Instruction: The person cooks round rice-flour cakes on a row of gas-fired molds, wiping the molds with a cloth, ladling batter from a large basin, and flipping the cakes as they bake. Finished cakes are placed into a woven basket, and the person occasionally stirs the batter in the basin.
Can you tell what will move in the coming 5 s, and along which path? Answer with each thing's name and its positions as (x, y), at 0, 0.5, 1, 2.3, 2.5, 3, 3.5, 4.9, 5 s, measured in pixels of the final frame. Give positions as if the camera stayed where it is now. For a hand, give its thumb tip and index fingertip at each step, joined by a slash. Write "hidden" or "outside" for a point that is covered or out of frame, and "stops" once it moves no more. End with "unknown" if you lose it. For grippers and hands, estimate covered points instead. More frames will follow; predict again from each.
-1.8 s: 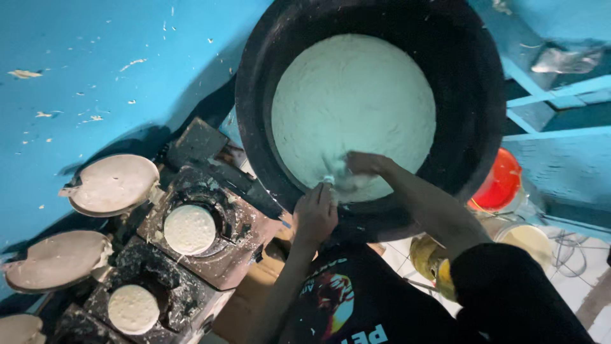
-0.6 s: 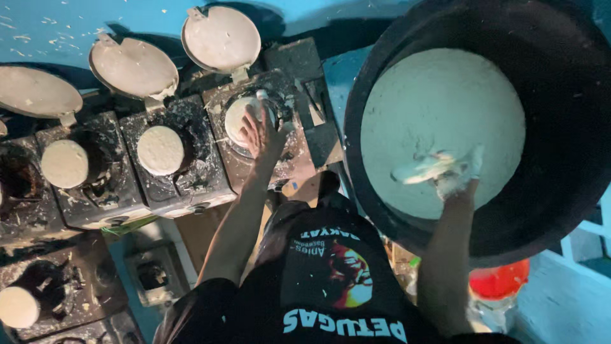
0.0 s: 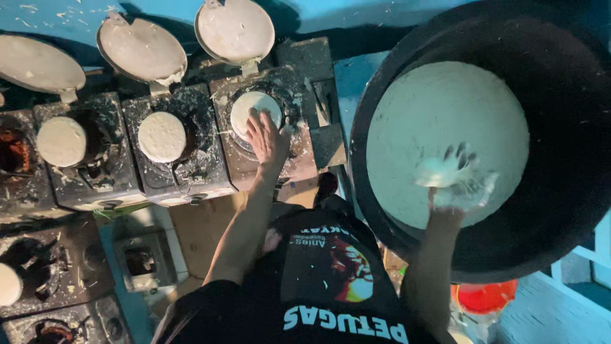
lump of white dough: (443, 172) (317, 132) (248, 115) (250, 111) (305, 73) (322, 113) (150, 121) (181, 121) (156, 130)
stack of thin round cakes: (255, 115) (146, 89) (165, 135) (164, 134) (164, 135) (155, 131) (31, 117) (46, 141) (43, 141)
left hand: (291, 123)/(263, 105) (155, 105)/(148, 94) (180, 156)/(172, 142) (174, 155)/(169, 140) (167, 167)/(168, 143) (146, 140)/(147, 130) (46, 136)/(41, 122) (69, 162)/(60, 142) (67, 153)/(62, 140)
right hand: (494, 171)/(466, 153) (331, 109)/(308, 108) (235, 125)/(243, 111) (245, 111)/(251, 94) (293, 64)/(305, 56) (341, 95)/(317, 88) (135, 128)/(135, 119) (160, 132)/(170, 112) (145, 131)/(154, 111)

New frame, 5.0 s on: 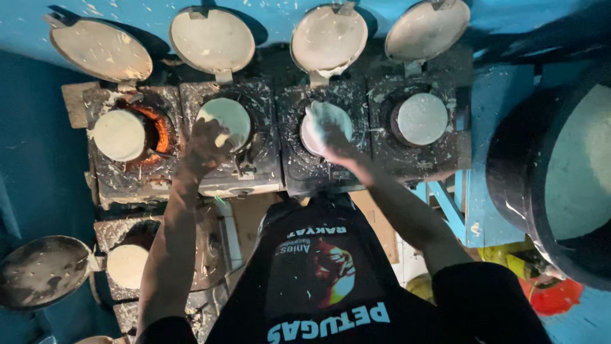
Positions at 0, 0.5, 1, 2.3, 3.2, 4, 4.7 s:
lump of white dough: (324, 122) (361, 111) (364, 116) (358, 142) (342, 180) (342, 179) (339, 194)
left hand: (244, 139)/(238, 125) (254, 107)/(218, 103) (247, 110)/(219, 106) (246, 132)/(225, 112) (242, 125)/(231, 114) (221, 151)/(226, 123) (223, 128)/(223, 113)
right hand: (320, 123)/(319, 103) (391, 82)/(357, 88) (383, 101)/(353, 107) (378, 118)/(352, 119) (348, 176)/(334, 172) (356, 194)/(338, 178) (368, 180)/(340, 176)

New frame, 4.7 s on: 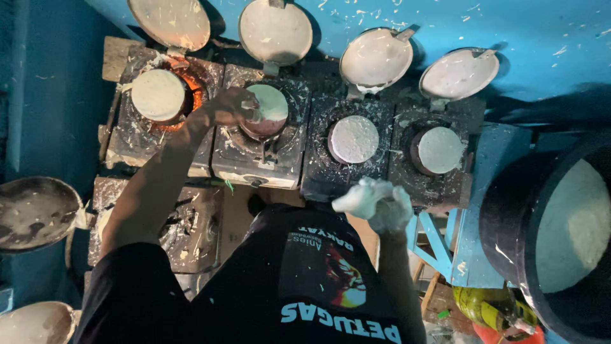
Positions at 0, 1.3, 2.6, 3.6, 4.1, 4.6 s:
lump of white dough: (363, 199) (330, 143) (265, 107) (315, 75) (276, 85) (272, 91)
stack of thin round cakes: (264, 105) (97, 164) (129, 228) (121, 230) stops
left hand: (263, 115)/(265, 101) (84, 185)/(80, 177) (166, 253)/(135, 237) (265, 163)/(258, 152) (264, 162)/(256, 153) (173, 119)/(157, 91)
right hand: (394, 191)/(367, 183) (347, 116)/(320, 121) (255, 111)/(257, 91) (316, 66)/(328, 59) (283, 67)/(288, 65) (271, 67)/(252, 71)

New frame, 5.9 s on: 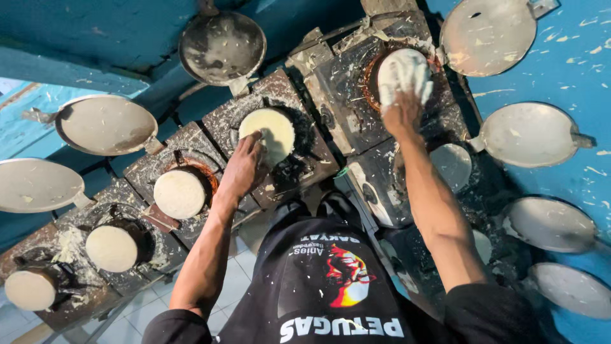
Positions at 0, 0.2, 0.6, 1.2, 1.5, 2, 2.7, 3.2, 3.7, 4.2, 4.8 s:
lump of white dough: (403, 76) (410, 70) (382, 73) (408, 65) (472, 57) (450, 78) (343, 129) (249, 130) (258, 125) (263, 121) (280, 96)
stack of thin round cakes: (266, 136) (266, 135) (267, 135) (265, 134) (266, 135) (264, 131) (217, 138) (179, 190) (179, 191) (177, 188) (173, 189)
left hand: (269, 164)/(268, 140) (268, 165)/(269, 144) (278, 172)/(269, 142) (274, 147)/(273, 133) (290, 151)/(270, 132) (288, 138)/(264, 127) (208, 151)/(204, 138) (185, 219)/(181, 203) (189, 225)/(184, 200) (209, 188)/(183, 186) (205, 189)/(182, 187)
right hand: (379, 87)/(391, 68) (390, 79)/(400, 61) (371, 77)/(377, 60) (388, 63)/(399, 52) (487, 44)/(478, 37) (488, 37)/(456, 46) (354, 103)/(332, 103) (227, 139)/(224, 120) (240, 140)/(239, 111) (247, 126)/(254, 105) (278, 86)/(273, 86)

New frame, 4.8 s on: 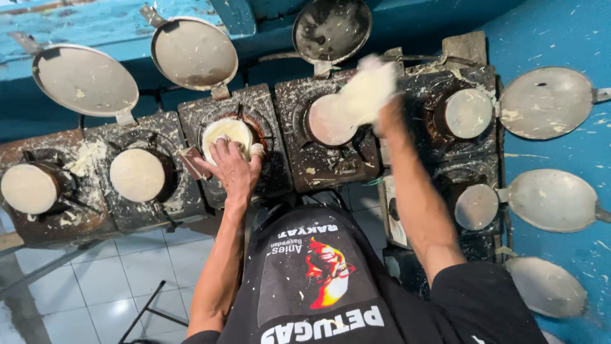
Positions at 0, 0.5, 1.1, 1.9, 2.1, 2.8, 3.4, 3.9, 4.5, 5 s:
lump of white dough: (368, 92) (384, 103) (251, 143) (234, 141) (237, 134) (212, 145) (184, 151) (220, 155) (241, 179) (231, 178)
stack of thin round cakes: (227, 140) (229, 141) (122, 131) (143, 167) stops
left hand: (258, 151)/(237, 142) (261, 158)/(238, 141) (126, 163)/(118, 148) (167, 198)/(154, 180) (155, 185)/(146, 173) (143, 192)/(142, 173) (145, 188)/(141, 174) (174, 173)/(151, 172) (162, 177)/(145, 169) (164, 185)/(149, 172)
right hand: (374, 81)/(361, 81) (397, 83)/(377, 80) (244, 144)/(238, 135) (219, 153)/(223, 127) (239, 147)/(233, 115) (205, 148)/(198, 133) (176, 153)/(177, 137) (218, 139)/(208, 151) (248, 162)/(230, 161) (233, 165)/(215, 158)

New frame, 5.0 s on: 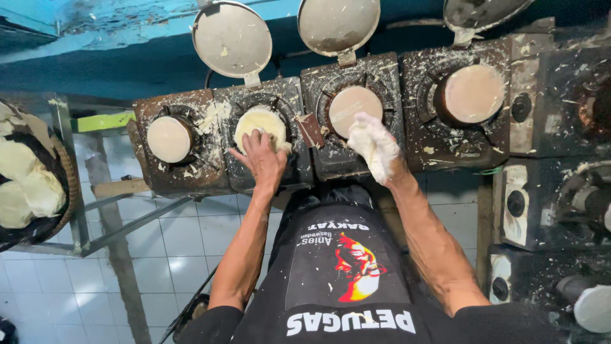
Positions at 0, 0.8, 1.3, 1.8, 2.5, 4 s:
lump of white dough: (370, 142) (329, 175) (270, 197) (272, 179) (268, 137) (258, 130)
stack of thin round cakes: (260, 130) (170, 135) stops
left hand: (279, 149)/(267, 134) (169, 148)/(165, 133) (178, 170)/(173, 152) (183, 163)/(177, 146) (181, 151)/(174, 140) (182, 154)/(175, 140)
right hand: (377, 128)/(354, 121) (346, 160)/(326, 152) (277, 187)/(263, 176) (274, 170)/(267, 160) (259, 137)/(257, 129) (255, 117)/(263, 100)

